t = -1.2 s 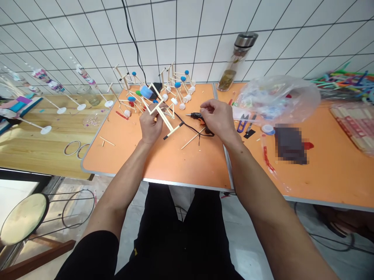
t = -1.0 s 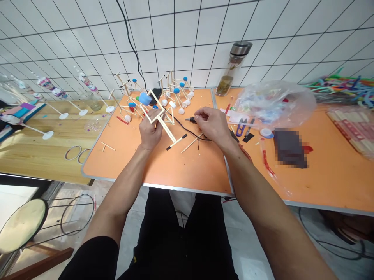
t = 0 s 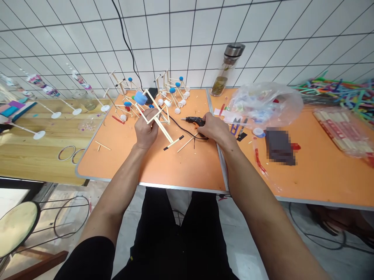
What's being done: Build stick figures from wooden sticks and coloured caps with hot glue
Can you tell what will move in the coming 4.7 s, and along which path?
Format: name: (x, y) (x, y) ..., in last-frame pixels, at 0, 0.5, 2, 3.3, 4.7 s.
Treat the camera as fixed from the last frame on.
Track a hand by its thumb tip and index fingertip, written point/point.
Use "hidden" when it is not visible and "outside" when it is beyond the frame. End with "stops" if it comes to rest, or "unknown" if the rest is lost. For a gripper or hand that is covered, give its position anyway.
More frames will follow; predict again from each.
black hot glue gun: (198, 121) (196, 107) hidden (190, 96) (192, 98)
right hand: (199, 130)/(202, 123) (200, 120)/(203, 110) (198, 102)/(206, 103) (188, 114)/(187, 113) (188, 115)/(185, 112)

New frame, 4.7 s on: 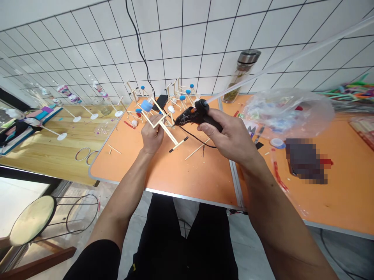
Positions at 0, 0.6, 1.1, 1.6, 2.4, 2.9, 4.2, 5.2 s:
black hot glue gun: (196, 115) (196, 115) (195, 115) (195, 116) (197, 115) (196, 115) (199, 112) (223, 104)
right hand: (196, 123)/(194, 120) (196, 123)/(192, 119) (196, 125)/(193, 122) (196, 126)/(193, 123) (198, 124)/(193, 117) (198, 125)/(193, 120) (198, 121)/(197, 119) (219, 107)/(222, 110)

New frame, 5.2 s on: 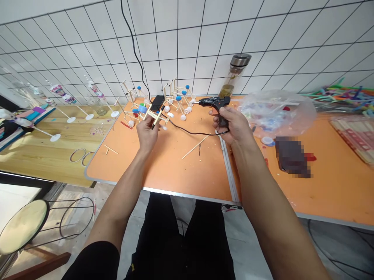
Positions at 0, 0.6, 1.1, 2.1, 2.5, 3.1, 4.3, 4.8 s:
wooden stick tricycle model with blue seat and white cap wheels: (154, 115) (155, 115) (155, 115) (155, 117) (156, 116) (160, 118) (163, 120) (163, 119)
black hot glue gun: (217, 104) (213, 120) (212, 121) (212, 122) (211, 122) stops
left hand: (159, 118)/(160, 121) (160, 117)/(161, 119) (161, 117)/(161, 119) (164, 116)/(161, 121) (166, 118)/(162, 124) (168, 123)/(166, 126) (167, 125)/(168, 128) (166, 127)/(167, 128)
right hand: (214, 108)/(216, 110) (212, 125)/(213, 121) (214, 127)/(221, 119) (215, 127)/(220, 125) (216, 125)/(220, 123) (215, 124)/(217, 122) stops

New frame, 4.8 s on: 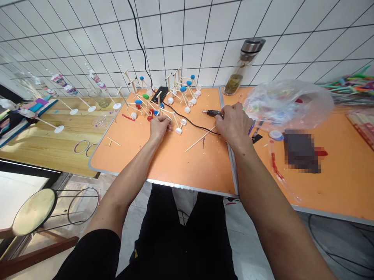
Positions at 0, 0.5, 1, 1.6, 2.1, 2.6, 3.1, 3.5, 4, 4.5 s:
green bottle cap: hidden hidden hidden hidden (242, 107) (242, 103) (208, 109) (194, 119) (197, 124) (200, 128)
clear plastic bag of caps: (288, 105) (288, 105) (288, 105) (288, 105) (288, 105) (288, 105) (288, 105) (288, 105) (288, 105) (278, 102)
left hand: (169, 119)/(170, 120) (167, 122)/(167, 125) (196, 132)/(185, 142) (214, 155)/(202, 158) (212, 152)/(201, 156) (212, 151)/(201, 155) (200, 124)/(199, 121) (200, 121)/(194, 123) (204, 125)/(197, 127) (207, 129)/(200, 131)
right hand: (220, 117)/(221, 114) (219, 117)/(218, 114) (217, 112)/(213, 111) (265, 95)/(259, 91) (249, 102)/(243, 103) (242, 106)/(241, 105) (201, 111)/(206, 104) (192, 120)/(193, 121) (247, 111)/(238, 97) (285, 84)/(286, 84)

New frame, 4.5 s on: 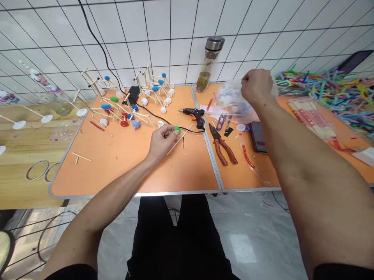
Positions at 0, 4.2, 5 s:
clear plastic bag of caps: (241, 97) hidden (253, 98)
left hand: (184, 130)/(178, 133) (180, 127)/(176, 130) (177, 122)/(173, 130)

